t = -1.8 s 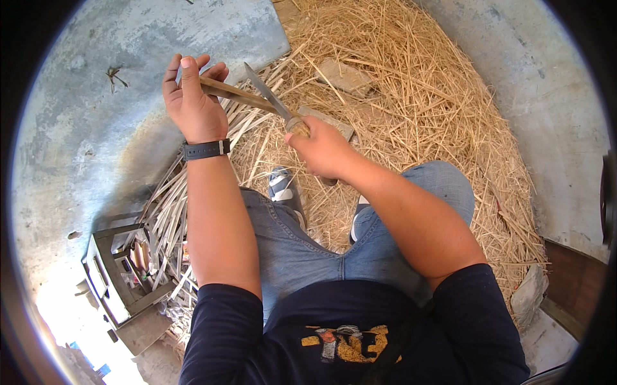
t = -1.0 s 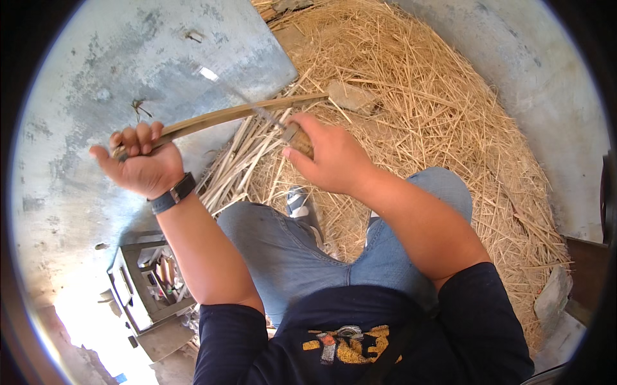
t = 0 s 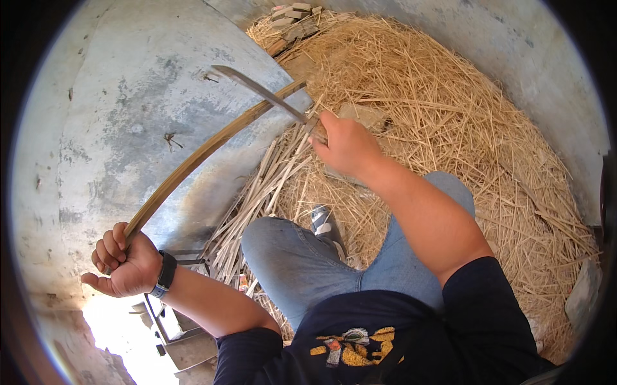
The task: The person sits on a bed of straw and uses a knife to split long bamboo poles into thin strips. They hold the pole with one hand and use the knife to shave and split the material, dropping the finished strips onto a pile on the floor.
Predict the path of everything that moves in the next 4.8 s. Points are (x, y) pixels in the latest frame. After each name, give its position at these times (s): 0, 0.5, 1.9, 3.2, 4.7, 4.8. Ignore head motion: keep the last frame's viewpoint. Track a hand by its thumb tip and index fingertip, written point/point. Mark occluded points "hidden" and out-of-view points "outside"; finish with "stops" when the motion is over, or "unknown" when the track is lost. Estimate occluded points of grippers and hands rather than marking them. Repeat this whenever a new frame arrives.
long knife with wooden handle: (278, 101) (257, 118) (245, 156) (275, 107) (282, 100) (254, 124)
long bamboo strip: (204, 151) (209, 158) (213, 171) stops
left hand: (82, 273)/(105, 269) (87, 286)/(109, 283) (94, 285)/(117, 282) (97, 283)/(119, 284) (95, 270)/(125, 274) (96, 271)/(126, 274)
right hand: (314, 143)/(324, 133) (310, 151)/(315, 134) (304, 169)/(306, 154) (315, 146)/(324, 138) (309, 148)/(313, 133) (300, 165)/(302, 149)

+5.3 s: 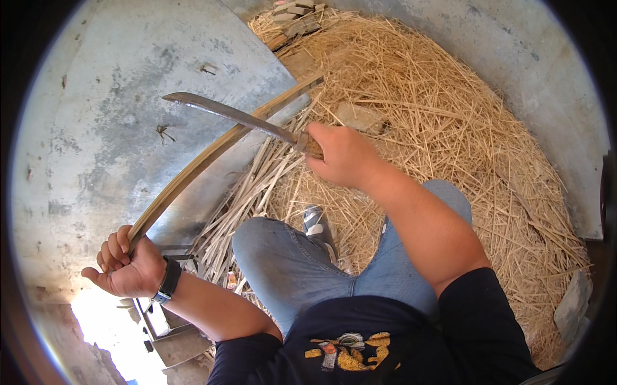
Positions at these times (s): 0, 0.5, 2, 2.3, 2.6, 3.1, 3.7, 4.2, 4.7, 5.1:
long knife with wooden handle: (253, 121) (237, 144) (255, 135) (285, 96) (258, 138) (348, 91) (317, 101) (291, 84) (360, 122) (368, 130)
long bamboo strip: (210, 154) (209, 154) (229, 148) (197, 159) (193, 171) (178, 295) (244, 277) stops
left hand: (81, 268)/(109, 272) (71, 271)/(103, 276) (81, 245)/(116, 248) (77, 282)/(101, 276) (83, 292)/(105, 286) (113, 316)/(134, 318) (228, 327)/(223, 340) (286, 328)/(291, 334) (291, 288)/(290, 291) (302, 268)/(295, 269)
right hand: (309, 158)/(312, 143) (302, 172)/(304, 151) (316, 169)/(317, 149) (314, 148)/(318, 136) (315, 163)/(315, 146) (345, 123)/(355, 123) (322, 128)/(334, 128) (315, 118)/(326, 113) (381, 140)/(390, 137) (391, 148)/(398, 143)

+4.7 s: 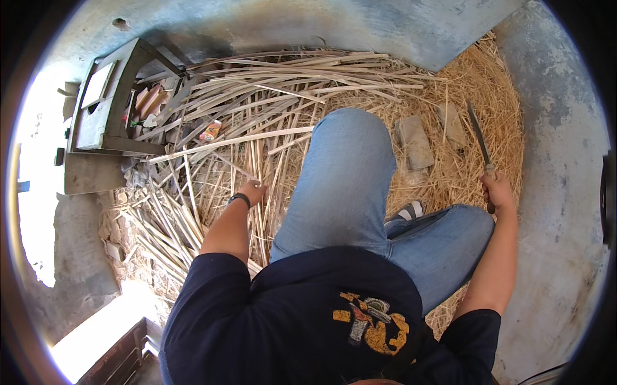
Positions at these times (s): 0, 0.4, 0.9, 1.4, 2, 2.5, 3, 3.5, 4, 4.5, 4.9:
long knife with wooden handle: (484, 152) (479, 159) (478, 159) (478, 159) (478, 159) (478, 157) (478, 161) (476, 167) (474, 165) stops
long bamboo strip: (232, 141) (232, 141) (232, 141) (232, 141) (234, 119) (256, 93) (267, 134) stops
thin bamboo strip: hidden hidden (299, 142) (301, 130) (281, 133) (242, 91) (211, 101) (200, 91) (189, 87) (211, 93) (224, 97)
left hand: (269, 184)/(261, 185) (296, 175)/(282, 168) (296, 169)/(280, 167) (274, 150)/(264, 158) (248, 141)/(237, 150) (208, 123)/(193, 131) (168, 154)/(156, 160) (158, 132)/(156, 129) (163, 103)/(157, 105) (201, 101)/(193, 103) (286, 75)/(275, 60)
right hand: (483, 177)/(486, 182) (479, 186)/(484, 189) (478, 186)/(481, 188) (476, 185)/(481, 187) (477, 186)/(481, 187) (476, 185)/(480, 188) (477, 187)/(480, 190) (475, 194)/(481, 195) stops

